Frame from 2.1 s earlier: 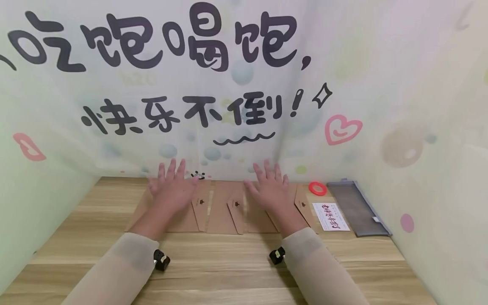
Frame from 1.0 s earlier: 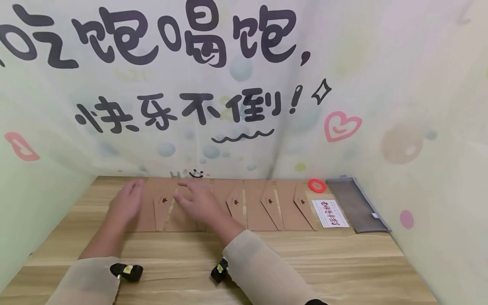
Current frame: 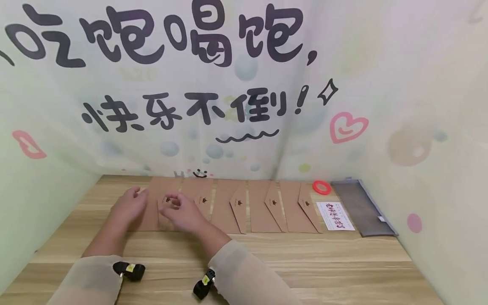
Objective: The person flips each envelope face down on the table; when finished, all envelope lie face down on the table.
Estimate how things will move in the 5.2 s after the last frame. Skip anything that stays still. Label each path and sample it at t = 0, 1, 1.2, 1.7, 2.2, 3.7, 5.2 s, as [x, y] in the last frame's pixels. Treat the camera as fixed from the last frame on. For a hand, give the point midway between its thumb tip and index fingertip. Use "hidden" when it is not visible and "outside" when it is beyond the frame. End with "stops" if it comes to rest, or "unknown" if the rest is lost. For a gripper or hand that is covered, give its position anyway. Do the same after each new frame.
brown paper envelope: [156, 202] [158, 199] [160, 195] [163, 192] [162, 192] [150, 203] [150, 203]
left hand: [141, 186] [158, 191] [166, 191] [169, 186] [161, 180] [142, 189] [185, 193]
right hand: [161, 201] [168, 198] [166, 198] [163, 193] [155, 198] [161, 200] [209, 194]

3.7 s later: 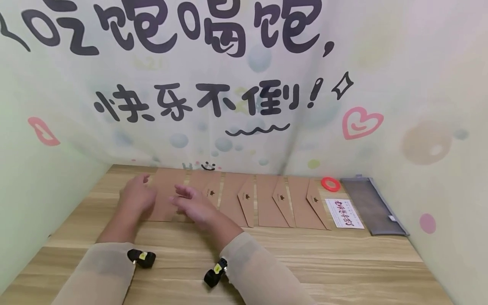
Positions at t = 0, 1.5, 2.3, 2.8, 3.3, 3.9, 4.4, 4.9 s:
left hand: [151, 180] [193, 186] [204, 189] [211, 182] [210, 179] [203, 174] [190, 179] [188, 184]
right hand: [171, 192] [217, 188] [217, 185] [210, 183] [208, 182] [206, 186] [214, 186] [214, 187]

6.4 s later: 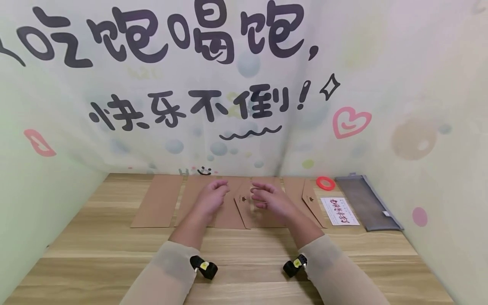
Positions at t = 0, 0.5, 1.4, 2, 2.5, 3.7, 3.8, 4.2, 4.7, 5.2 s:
left hand: [227, 184] [227, 188] [228, 191] [239, 192] [243, 188] [224, 185] [222, 187] [223, 192] [227, 189] [250, 188]
right hand: [253, 187] [251, 192] [252, 193] [248, 191] [242, 189] [245, 196] [245, 197] [247, 195] [250, 194] [265, 187]

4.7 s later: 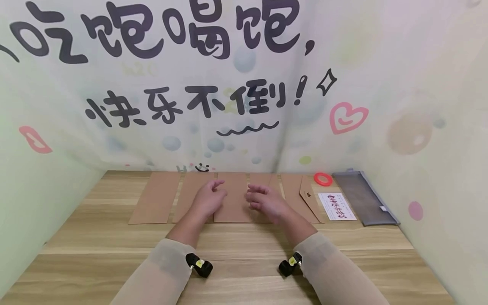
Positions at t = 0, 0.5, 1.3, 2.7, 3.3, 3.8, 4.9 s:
left hand: [224, 185] [247, 184] [265, 189] [266, 195] [272, 187] [272, 186] [254, 188]
right hand: [248, 190] [263, 183] [287, 187] [283, 190] [276, 189] [272, 191] [281, 192]

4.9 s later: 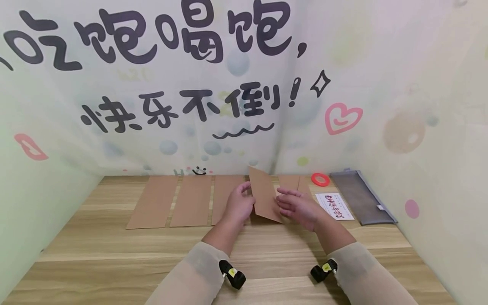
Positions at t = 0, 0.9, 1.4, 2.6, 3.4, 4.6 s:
left hand: [251, 190] [256, 190] [284, 194] [295, 202] [306, 198] [292, 197]
right hand: [278, 193] [284, 188] [312, 187] [319, 190] [304, 190] [310, 197]

